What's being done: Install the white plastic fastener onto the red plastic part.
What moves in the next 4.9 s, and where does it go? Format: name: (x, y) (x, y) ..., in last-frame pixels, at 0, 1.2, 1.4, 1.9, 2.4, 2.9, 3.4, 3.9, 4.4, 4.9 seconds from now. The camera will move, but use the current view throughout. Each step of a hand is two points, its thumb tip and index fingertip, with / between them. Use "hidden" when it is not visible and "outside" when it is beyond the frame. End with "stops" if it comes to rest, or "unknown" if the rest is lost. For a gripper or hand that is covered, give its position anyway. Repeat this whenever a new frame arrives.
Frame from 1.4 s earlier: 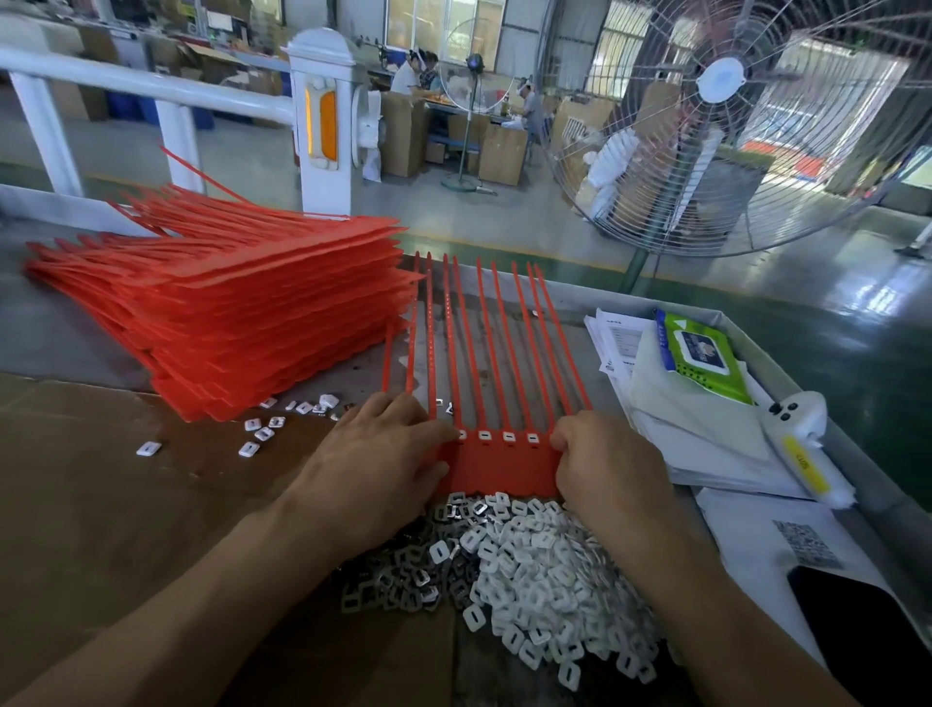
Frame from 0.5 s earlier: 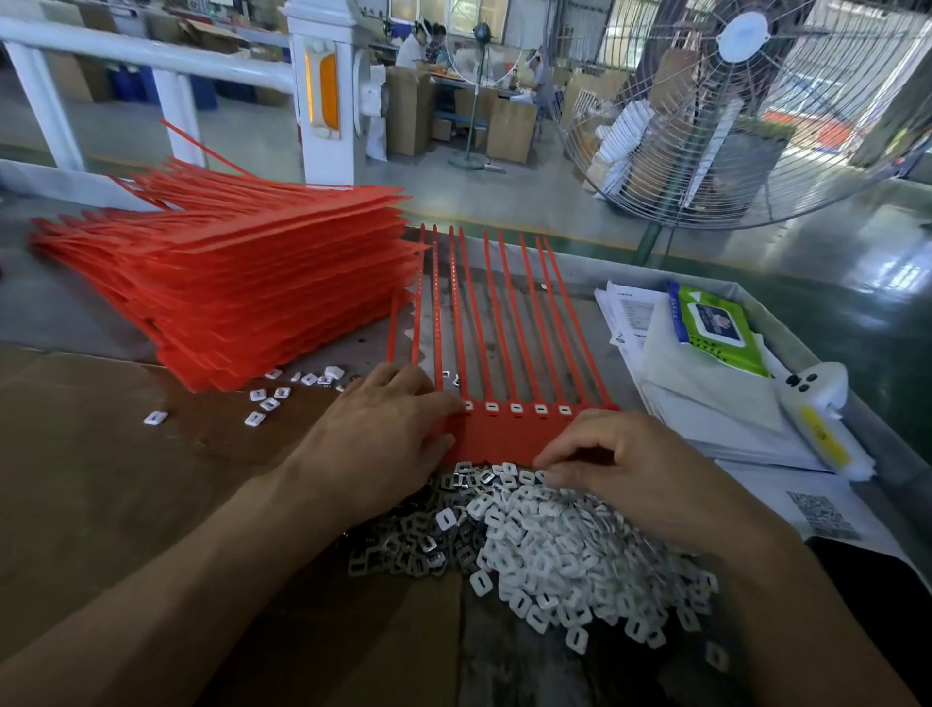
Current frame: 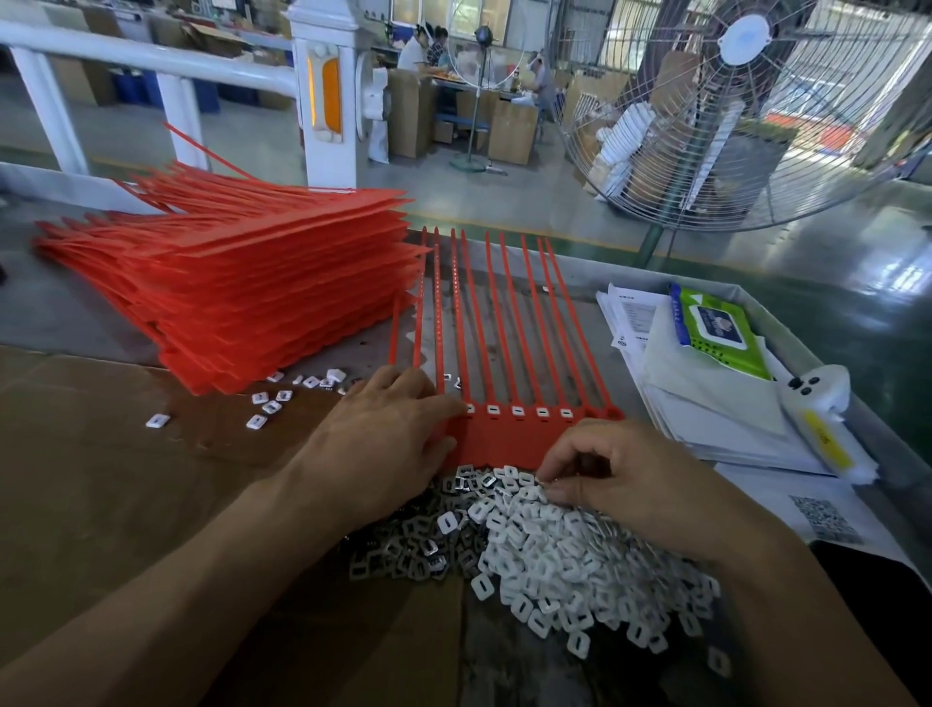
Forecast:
white plastic fastener: (545, 483) (551, 408) (562, 407) (607, 403) (591, 408) (589, 409) (590, 412) (587, 413) (588, 413) hidden
right hand: (540, 492)/(539, 481) (551, 417)/(546, 389) (561, 411)/(551, 386) (607, 403)/(602, 392) (593, 406)/(588, 393) (589, 405)/(585, 396) (604, 416)/(591, 400) (602, 419)/(587, 407) (599, 416)/(584, 401) (603, 422)/(580, 413)

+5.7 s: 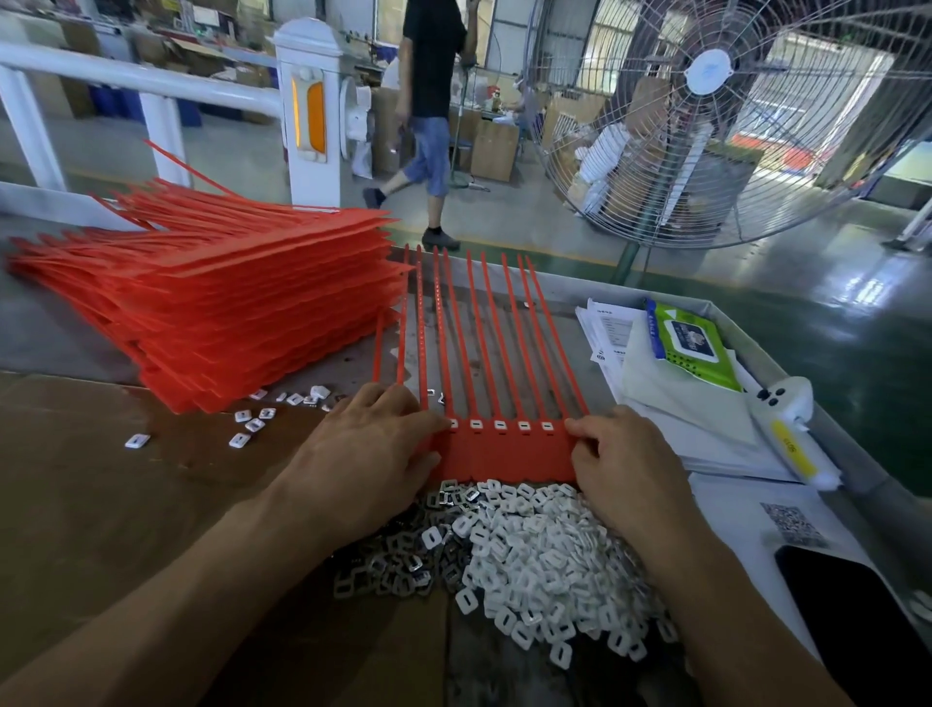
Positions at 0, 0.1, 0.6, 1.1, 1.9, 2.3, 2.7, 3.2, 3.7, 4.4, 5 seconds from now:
white plastic fastener: hidden hidden hidden hidden (529, 441) (525, 436) (525, 425) (547, 407) (598, 398) (608, 412) (604, 409)
right hand: (581, 439)/(560, 424) (574, 435)/(559, 422) (516, 485)/(513, 478) (506, 507)/(507, 495) (523, 452)/(509, 434) (521, 444)/(507, 426) (533, 428)/(520, 416) (545, 415)/(536, 388) (602, 393)/(590, 372) (608, 413)/(604, 400) (606, 410)/(601, 400)

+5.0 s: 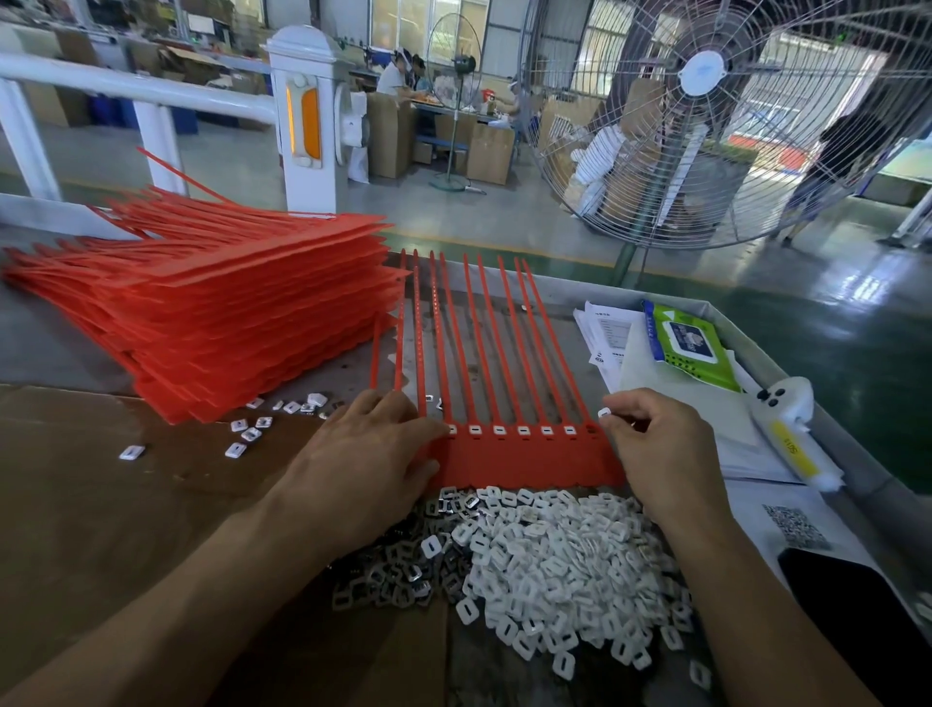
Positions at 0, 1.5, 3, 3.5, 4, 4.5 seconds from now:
red plastic seal strip: (488, 443) (488, 442) (487, 443) (488, 442) (494, 442) (506, 436)
white plastic fastener: (569, 430) (569, 430) (569, 430) (569, 430) (580, 414) (595, 410)
white plastic fastener: (604, 413) (593, 428) hidden (593, 428) (604, 405) (619, 401)
left hand: (445, 452)/(459, 405) (445, 448)/(461, 403) (445, 447)/(460, 402) (400, 425)/(390, 393) (397, 421)/(374, 423) (404, 395)/(396, 394)
right hand: (606, 413)/(601, 404) (609, 424)/(590, 413) (610, 436)/(584, 438) (593, 426)/(609, 460) (603, 404)/(602, 406) (592, 420)/(584, 430)

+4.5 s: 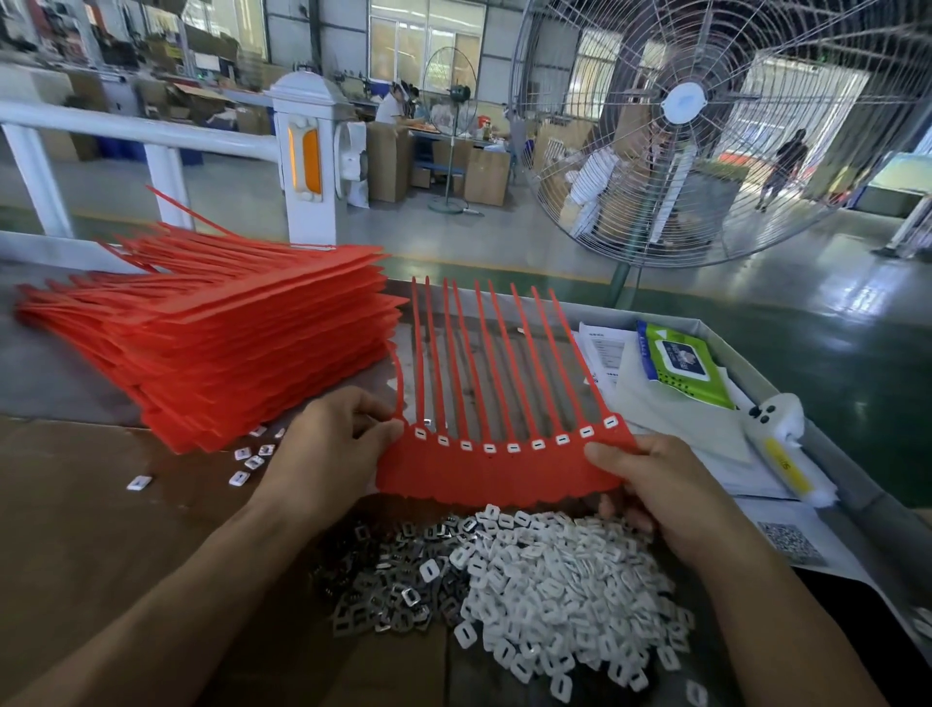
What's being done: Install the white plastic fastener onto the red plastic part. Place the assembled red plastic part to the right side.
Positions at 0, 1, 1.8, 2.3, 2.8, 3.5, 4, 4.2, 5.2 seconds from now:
red plastic seal strip: (501, 459) (552, 441) (627, 391) (619, 388) stops
red plastic seal strip: hidden hidden hidden hidden (262, 272) (262, 272) (301, 270) (298, 269) (486, 359)
white plastic fastener: (587, 431) (638, 411) (708, 410) (678, 418) stops
white plastic fastener: (610, 423) (660, 404) (735, 420) (698, 431) stops
left hand: (401, 421)/(394, 420) (456, 461)/(469, 396) (457, 452)/(457, 411) (442, 444)/(453, 425) (438, 440)/(451, 424) (306, 312)/(322, 294) (290, 287)/(252, 288) (288, 283)/(245, 287) (560, 424)/(516, 339)
right hand: (585, 441)/(577, 452) (647, 415)/(632, 429) (695, 419)/(682, 416) (654, 424)/(626, 416) (642, 412)/(614, 410) (581, 430)/(565, 433) (571, 430)/(559, 437) (568, 430)/(556, 436) (596, 385)/(521, 418)

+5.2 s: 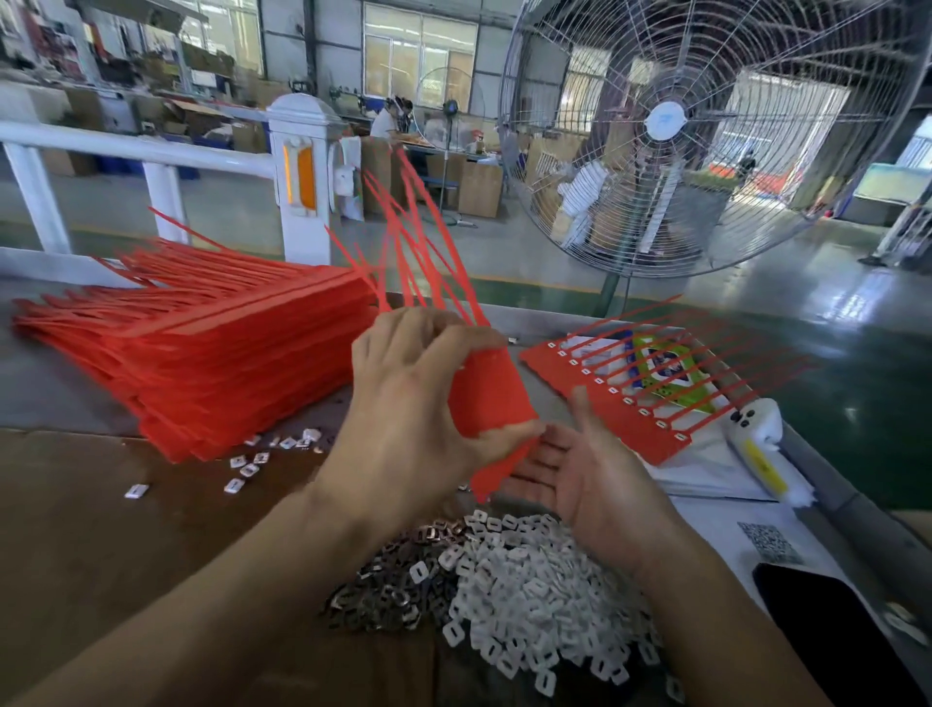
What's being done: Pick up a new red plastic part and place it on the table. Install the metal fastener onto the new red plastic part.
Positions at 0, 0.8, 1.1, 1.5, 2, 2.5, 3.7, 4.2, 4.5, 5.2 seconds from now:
red plastic seal strip: (469, 364) (492, 410) (492, 431) (487, 443) (485, 464) (487, 467) (480, 458) stops
small metal fastener: hidden hidden hidden hidden hidden hidden hidden (399, 524) (424, 471) (440, 447)
left hand: (539, 426)/(498, 346) (467, 477)/(455, 394) (457, 494)/(455, 413) (459, 489)/(451, 419) (438, 489)/(450, 435) (425, 485)/(415, 421) (404, 474)/(392, 405) (403, 478)/(391, 412) (409, 453)/(411, 416) (437, 459)/(444, 441)
right hand: (578, 390)/(508, 424) (590, 428)/(589, 408) (581, 437)/(589, 419) (578, 440)/(579, 423) (589, 460)/(590, 442) (590, 469)/(595, 452) (388, 537)/(389, 523) (396, 515)/(398, 515) (428, 476)/(418, 470) (442, 443)/(437, 449)

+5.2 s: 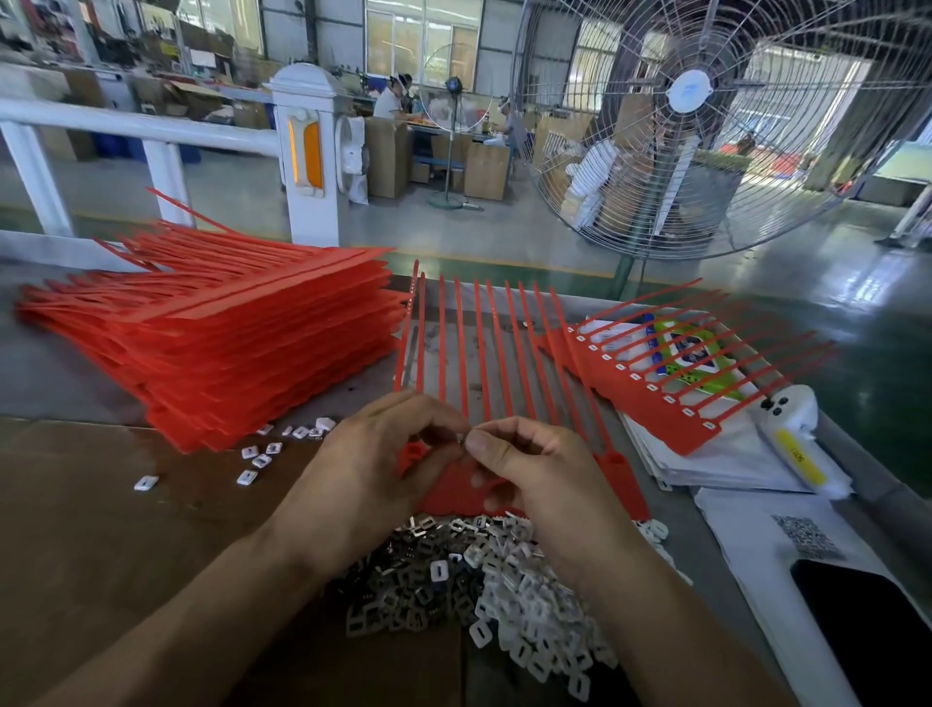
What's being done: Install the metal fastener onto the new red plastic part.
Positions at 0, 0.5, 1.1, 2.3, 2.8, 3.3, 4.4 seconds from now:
red plastic seal strip: (507, 459) (507, 459) (465, 471) (513, 459) stops
small metal fastener: (463, 440) (428, 420) (390, 447) hidden hidden hidden hidden
left hand: (461, 453)/(468, 434) (426, 428)/(431, 419) (383, 449)/(392, 441) (379, 448)/(396, 443) (381, 445)/(399, 438) (382, 443)/(399, 437) (397, 429)/(393, 436)
right hand: (465, 436)/(460, 443) (479, 427)/(470, 444) (472, 449)/(469, 465) (414, 520)/(412, 504) (389, 546)/(389, 533) (392, 546)/(392, 536) (400, 535)/(401, 534)

